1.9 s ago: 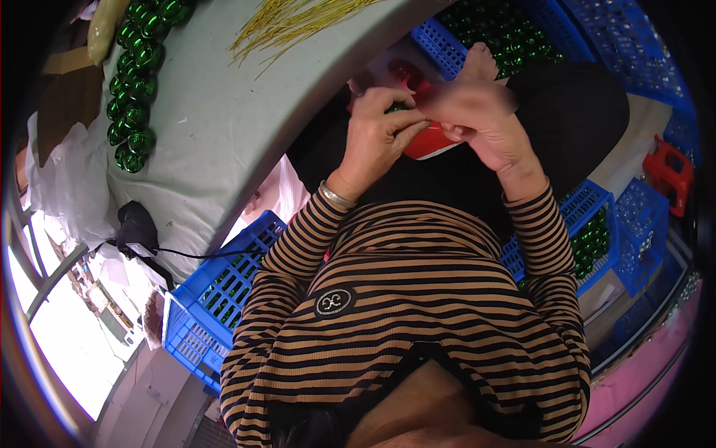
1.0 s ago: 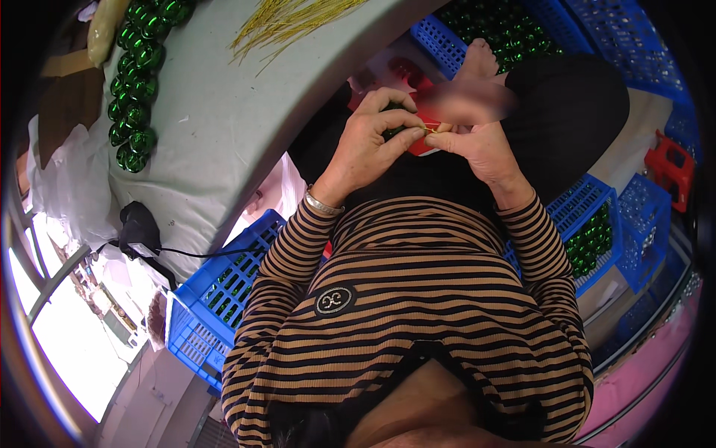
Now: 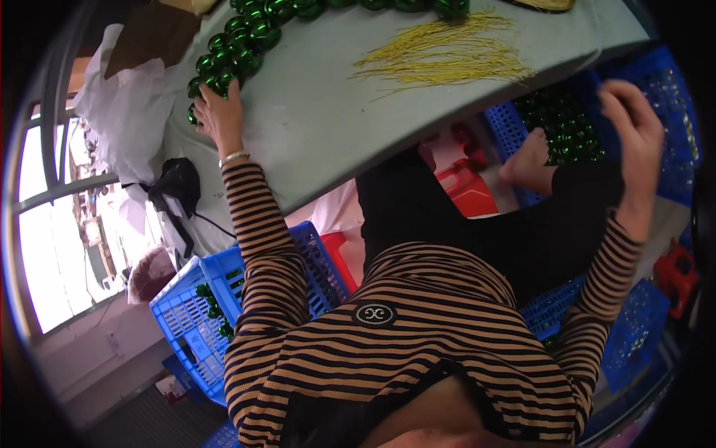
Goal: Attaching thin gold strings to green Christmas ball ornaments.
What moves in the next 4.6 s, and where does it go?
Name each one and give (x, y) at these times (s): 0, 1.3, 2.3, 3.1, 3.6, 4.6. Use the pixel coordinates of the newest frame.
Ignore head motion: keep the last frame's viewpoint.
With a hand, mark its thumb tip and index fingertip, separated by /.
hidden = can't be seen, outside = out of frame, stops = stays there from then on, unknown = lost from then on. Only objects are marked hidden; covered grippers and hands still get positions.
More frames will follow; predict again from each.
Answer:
green ball ornament: (215, 88) (471, 179) (486, 189) (478, 191) (482, 195) (473, 173)
thin gold string: hidden (526, 184) (499, 199) (491, 196) (504, 193) (501, 183)
left hand: (233, 88)/(204, 84) (471, 172)/(481, 158) (478, 160)/(496, 169) (485, 160)/(493, 164) (496, 177)/(502, 176) (490, 187)/(494, 178)
right hand: (607, 99)/(602, 89) (546, 191)/(538, 193) (507, 221)/(505, 227) (513, 214)/(506, 213) (515, 194)/(513, 194) (512, 182)/(512, 177)

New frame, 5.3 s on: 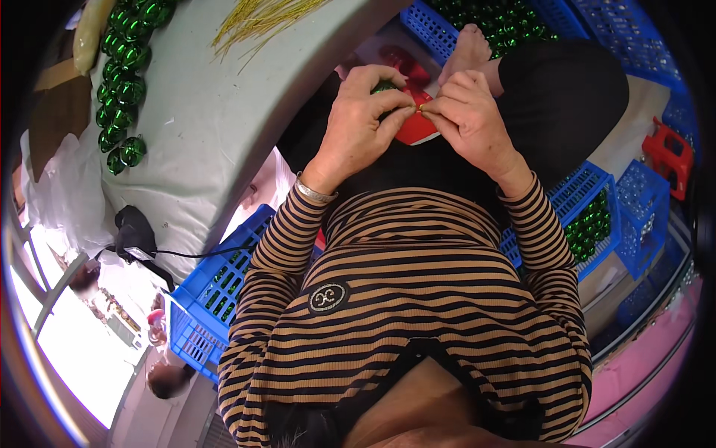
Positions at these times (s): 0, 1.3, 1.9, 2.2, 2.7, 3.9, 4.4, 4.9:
green ball ornament: (384, 92) (498, 30) hidden hidden hidden hidden hidden hidden
green ball ornament: (132, 151) (132, 151) (141, 138) (253, 145) (351, 111) (412, 102) (392, 109) (395, 116)
thin gold string: (418, 109) (557, 10) hidden hidden hidden hidden hidden hidden
thin gold string: hidden hidden hidden hidden hidden (421, 92) (412, 111) (421, 96)
left hand: (406, 111)/(406, 102) (331, 27)/outside (153, 127)/(131, 132) (252, 148)/(270, 88) (342, 101)/(368, 72) (409, 89)/(419, 75) (378, 75)/(396, 76) (401, 90)/(411, 90)
right hand: (427, 115)/(430, 108) (605, 9)/(613, 19) outside outside outside (451, 121)/(450, 124) (442, 120)/(432, 117) (432, 107)/(429, 109)

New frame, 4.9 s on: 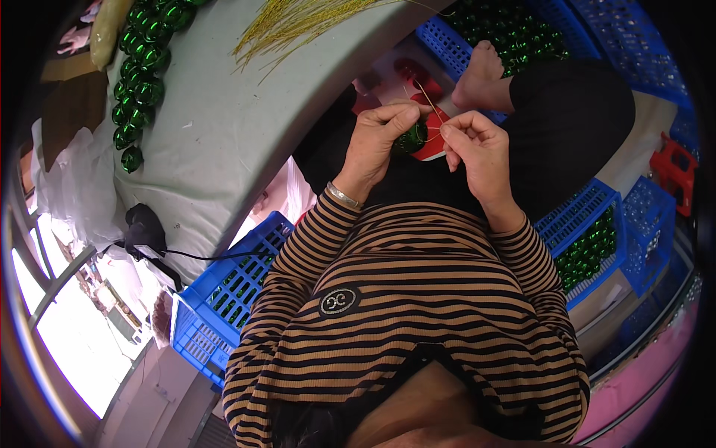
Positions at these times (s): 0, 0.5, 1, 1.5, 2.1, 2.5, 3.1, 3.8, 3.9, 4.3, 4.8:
green ball ornament: (408, 134) (410, 136) (401, 114) (403, 124) (399, 125) (397, 118) (600, 32) hidden hidden hidden hidden
green ball ornament: (149, 91) (149, 91) (149, 91) (149, 91) (149, 91) (149, 91) (144, 87) (155, 102) (201, 108) (400, 118) (412, 124)
thin gold string: (434, 115) (428, 130) (432, 118) (431, 122) (435, 137) (437, 133) hidden hidden hidden hidden hidden
thin gold string: hidden hidden hidden hidden hidden hidden hidden hidden hidden (423, 101) (450, 129)
left hand: (415, 109)/(425, 109) (421, 113)/(430, 115) (421, 123)/(424, 114) (429, 140)/(429, 128) (421, 145)/(422, 136) (419, 137)/(423, 125) (149, 71)/(132, 64) (146, 104)/(133, 98) (153, 131)/(176, 84) (374, 113)/(397, 93) (398, 99)/(417, 99)
right hand: (444, 127)/(441, 129) (445, 135)/(439, 137) (444, 105)/(446, 100) (437, 115)/(439, 108) (429, 151)/(446, 148) (450, 143)/(464, 140) (609, 21)/(608, 14) outside outside (455, 125)/(455, 130) (473, 164)/(470, 166)

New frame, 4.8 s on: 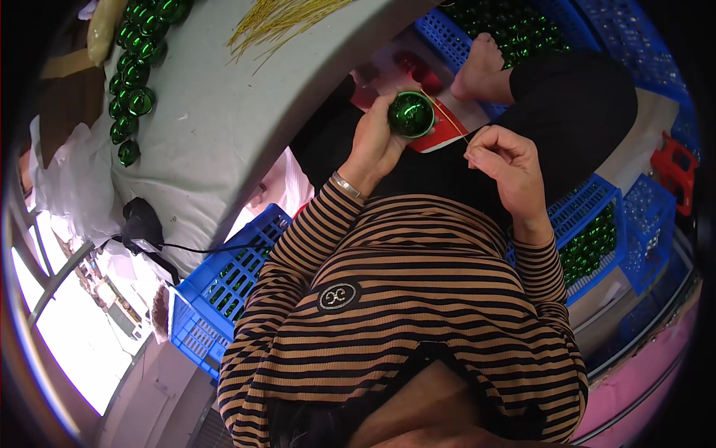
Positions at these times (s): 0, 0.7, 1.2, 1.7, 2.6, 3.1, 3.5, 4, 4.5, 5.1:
green ball ornament: (411, 114) (417, 115) (425, 126) (415, 126) (413, 135) (419, 138) (418, 142) (416, 146) (392, 143) (405, 152)
thin gold string: (449, 118) (438, 125) (432, 143) (424, 123) (430, 122) (431, 141) (443, 114) (441, 113) (422, 119) (435, 128)
left hand: (396, 88)/(416, 89) (390, 83)/(425, 89) (412, 102)/(429, 102) (413, 89)/(424, 88) (425, 106)/(436, 106) (434, 114)/(443, 113) (427, 115)/(432, 106) (439, 134)/(441, 132) (411, 122)/(414, 128) (423, 132)/(428, 140)
right hand: (472, 153)/(469, 156) (460, 156)/(458, 158) (441, 133)/(440, 141) (457, 129)/(443, 122) (440, 132)/(438, 145) (442, 140)/(442, 153) (465, 104)/(459, 106) (461, 93)/(450, 99) (438, 124)/(439, 119) (440, 134)/(457, 131)

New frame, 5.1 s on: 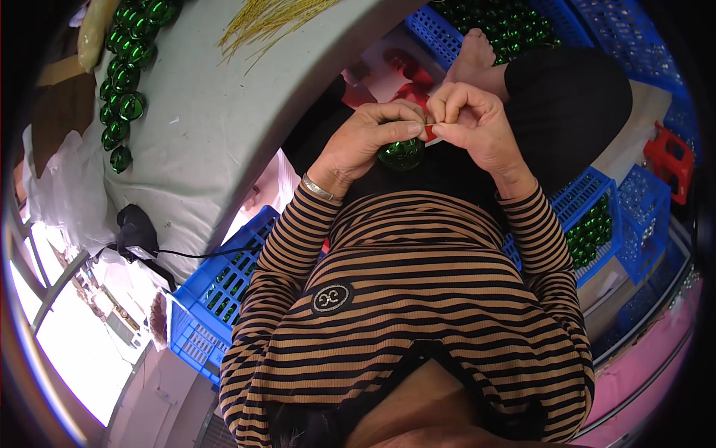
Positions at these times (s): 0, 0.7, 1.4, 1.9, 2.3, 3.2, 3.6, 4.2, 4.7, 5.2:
green ball ornament: (121, 159) (121, 159) (121, 159) (121, 159) (121, 159) (135, 155) (153, 130) (180, 107) (180, 130) (196, 142)
cluster of green ball ornaments: (133, 45) (133, 45) (133, 45) (133, 45) (133, 45) (101, 38) (113, 33) (143, 6) (138, 21) (138, 21)
left hand: (418, 128)/(422, 136) (407, 44)/(409, 25) (376, 114)/(384, 108) (202, 113)/(212, 94) (80, 172)/(87, 160) (85, 102)/(109, 73) (87, 102)/(109, 69) (98, 103)/(117, 85) (137, 101)/(127, 100) (214, 127)/(184, 116)
right hand: (436, 130)/(452, 127) (585, 15)/outside (543, 135)/(541, 118) (376, 165)/(352, 170) (365, 108)/(347, 114) (204, 82)/(209, 82) (167, 92)/(184, 91) (170, 53)/(199, 46) (300, 15)/(299, 8) outside

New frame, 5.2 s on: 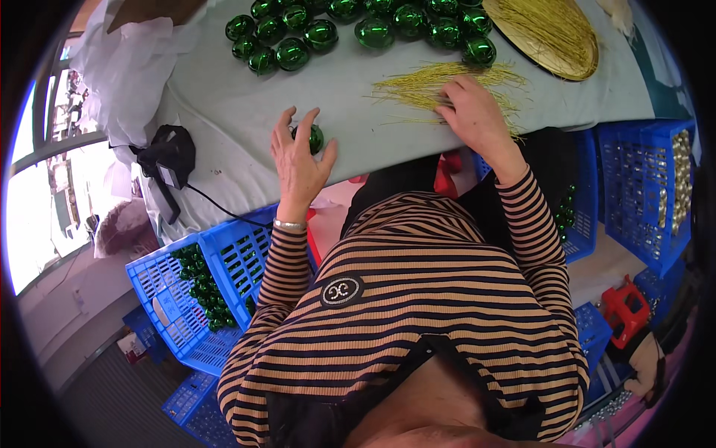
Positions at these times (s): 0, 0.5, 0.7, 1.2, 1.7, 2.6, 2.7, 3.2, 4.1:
green ball ornament: (308, 139) (342, 124) (361, 126) (377, 102) (396, 108) (418, 143) stops
thin gold string: hidden hidden hidden (428, 82) (424, 125) (431, 134) (425, 131) (432, 142) (425, 150)
left hand: (327, 138)/(312, 113) (321, 111)/(341, 99) (339, 113)/(365, 102) (352, 94)/(375, 81) (386, 101)/(390, 83) (415, 122)/(424, 118) (407, 111)/(418, 113) stops
right hand: (441, 99)/(445, 97) (445, 95)/(448, 96) (445, 91)/(448, 93) (461, 75)/(455, 77) (440, 143)/(440, 146) (436, 144)/(438, 133) (443, 153)/(437, 141) (441, 149)/(440, 147) (437, 162)/(442, 167)

